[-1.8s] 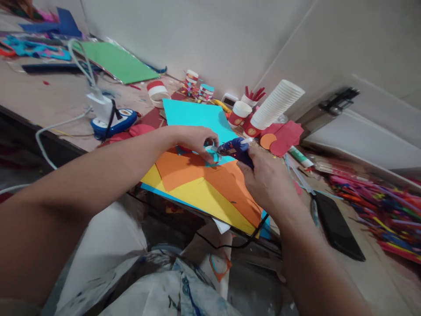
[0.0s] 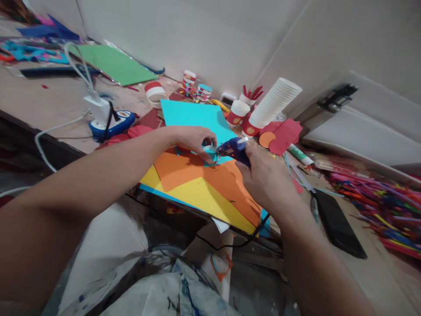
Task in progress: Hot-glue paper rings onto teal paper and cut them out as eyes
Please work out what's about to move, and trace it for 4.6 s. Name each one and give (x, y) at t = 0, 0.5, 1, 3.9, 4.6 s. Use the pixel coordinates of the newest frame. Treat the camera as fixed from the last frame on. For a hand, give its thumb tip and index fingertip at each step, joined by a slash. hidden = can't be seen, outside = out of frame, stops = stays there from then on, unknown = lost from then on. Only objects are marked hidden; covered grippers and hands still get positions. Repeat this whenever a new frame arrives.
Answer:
teal paper sheet: (195, 119) (195, 119) (195, 119) (203, 115) (212, 110)
left hand: (210, 163)/(215, 149) (210, 163)/(214, 150) (210, 163)/(215, 149) (186, 96)/(184, 95) (197, 107)/(197, 108)

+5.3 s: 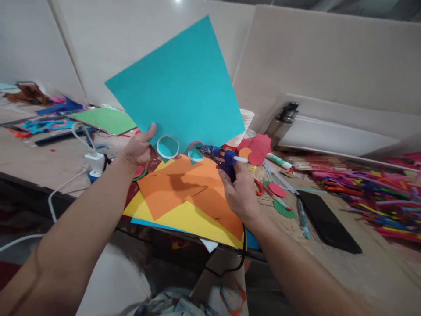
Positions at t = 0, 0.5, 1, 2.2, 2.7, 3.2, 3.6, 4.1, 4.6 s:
blue hot glue gun: (223, 158) (229, 155) (230, 153) (211, 162) (213, 162) (210, 166) (228, 154) (243, 145) (228, 153)
teal paper sheet: (179, 93) (176, 97) (174, 92) (180, 118) (177, 108) (174, 97) (172, 88) (183, 106) (172, 105)
red and white paper ring: (196, 152) (203, 143) (209, 146) (218, 144) (216, 141) (214, 138) (212, 135) (212, 138) (204, 143)
red and white paper ring: (167, 147) (173, 143) (179, 147) (195, 153) (191, 150) (188, 148) (185, 146) (180, 144) (181, 132)
left hand: (157, 123)/(170, 123) (163, 126)/(174, 126) (163, 124)/(182, 132) (188, 141)/(196, 145) unknown
right hand: (220, 169)/(220, 160) (226, 167)/(229, 154) (226, 166)/(231, 152) (217, 174)/(211, 155) (218, 172)/(213, 155) (209, 176)/(206, 160) (222, 168)/(223, 160) (236, 159)/(238, 154) (222, 165)/(223, 155)

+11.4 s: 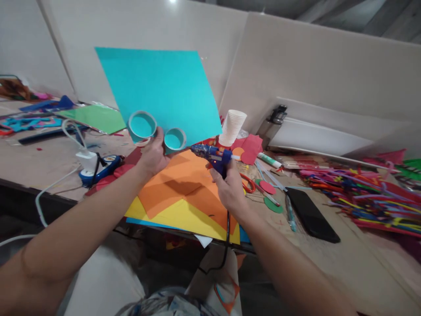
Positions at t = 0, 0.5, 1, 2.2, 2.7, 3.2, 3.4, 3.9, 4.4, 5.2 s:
blue hot glue gun: (216, 157) (250, 157) (253, 167) (256, 176) stops
teal paper sheet: (161, 95) (161, 112) (163, 112) (179, 105) (173, 102) (182, 106) (187, 109) (199, 108) (195, 105) (221, 113)
red and white paper ring: (174, 140) (169, 136) (170, 137) (178, 129) (175, 127) (180, 129) (188, 130) (196, 132) (199, 135) (218, 151)
red and white paper ring: (142, 126) (136, 124) (140, 126) (148, 118) (145, 120) (151, 120) (157, 119) (167, 127) (167, 127) (186, 138)
scissors with yellow and red handles: (245, 182) (245, 182) (245, 182) (231, 175) (228, 164) (228, 165) (228, 166) (227, 167) (255, 160) (280, 163)
left hand: (165, 123)/(168, 121) (156, 118)/(165, 115) (160, 122)/(165, 119) (164, 114)/(173, 113) (159, 112)/(174, 112) (166, 115)/(178, 119) (177, 121)/(181, 126) (186, 136)/(189, 129) (188, 137)/(194, 123) (208, 154)/(210, 154)
right hand: (212, 168)/(213, 160) (242, 161)/(245, 163) (250, 169)/(252, 169) (231, 179)/(235, 176) (230, 172)/(228, 159) unknown

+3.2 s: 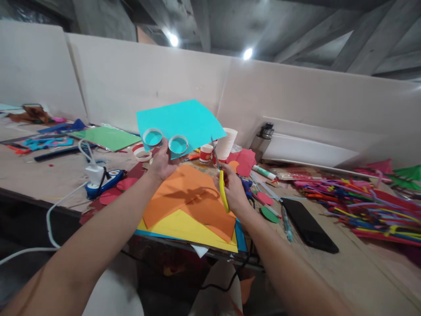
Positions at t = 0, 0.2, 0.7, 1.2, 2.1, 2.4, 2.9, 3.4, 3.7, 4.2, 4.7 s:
blue hot glue gun: (247, 186) (247, 186) (247, 186) (247, 186) (247, 186) (247, 186) (247, 186) (247, 186) (247, 186) (247, 186) (236, 180)
teal paper sheet: (180, 126) (183, 129) (194, 127) (190, 125) (212, 131) (220, 128) (220, 147) (211, 126) (191, 114) (172, 113) (177, 114)
red and white paper ring: (178, 145) (185, 145) (192, 147) (194, 150) (211, 163) (216, 165) (218, 167) (214, 163) (205, 145) (195, 135) (197, 136)
red and white paper ring: (153, 138) (158, 137) (166, 144) (167, 143) (182, 152) (187, 154) (192, 156) (185, 160) (177, 151) (169, 145) (171, 147)
scissors with yellow and red handles: (219, 174) (219, 174) (218, 176) (240, 169) (260, 171) (263, 172) (262, 174) (259, 171) (241, 172) (203, 197) (202, 198)
left hand: (166, 133)/(176, 136) (175, 138)/(179, 142) (183, 151)/(186, 145) (185, 152)/(189, 140) (202, 165)/(204, 165) (203, 167)/(206, 165) (179, 139)/(194, 144) (176, 141)/(189, 144) (162, 135)/(177, 139) (149, 133)/(167, 135) (151, 135)/(171, 136)

